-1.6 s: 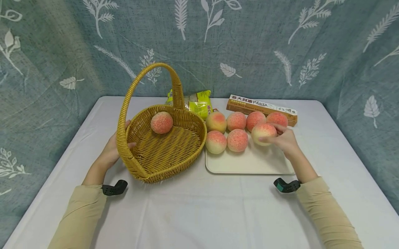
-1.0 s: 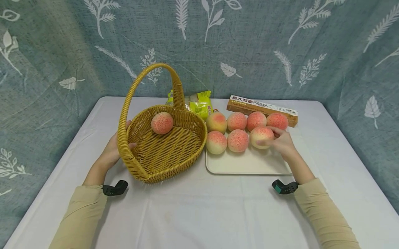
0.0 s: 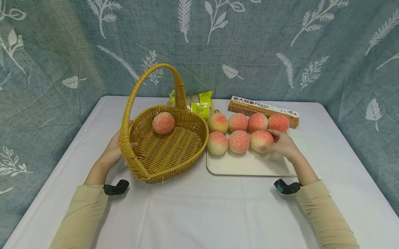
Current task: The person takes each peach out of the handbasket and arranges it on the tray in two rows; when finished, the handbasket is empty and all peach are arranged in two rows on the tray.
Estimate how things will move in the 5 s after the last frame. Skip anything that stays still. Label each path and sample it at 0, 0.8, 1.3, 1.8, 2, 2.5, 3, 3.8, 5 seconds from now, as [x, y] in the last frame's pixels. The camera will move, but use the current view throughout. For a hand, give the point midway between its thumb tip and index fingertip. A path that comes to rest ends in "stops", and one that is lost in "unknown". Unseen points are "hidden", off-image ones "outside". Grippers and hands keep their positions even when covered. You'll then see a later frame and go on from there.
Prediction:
speckled pink peach: [163, 123] [163, 123] [163, 123] [163, 123] [163, 123] [163, 123] [163, 123] [163, 123] [165, 133]
right hand: [253, 138] [252, 137] [254, 131] [237, 117] [227, 113] [203, 103] [177, 104] [154, 115] [158, 134]

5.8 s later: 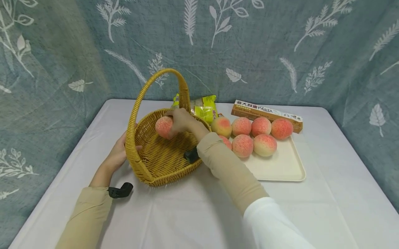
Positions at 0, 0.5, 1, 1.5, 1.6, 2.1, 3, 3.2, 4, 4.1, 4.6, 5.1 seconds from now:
speckled pink peach: [166, 127] [163, 123] [172, 124] [194, 126] [199, 126] [228, 126] [270, 131] [278, 132] [293, 138] [293, 139] [290, 145] hidden
right hand: [159, 126] [155, 121] [164, 123] [187, 125] [191, 125] [219, 125] [260, 129] [268, 130] [284, 135] [283, 137] [280, 141] unknown

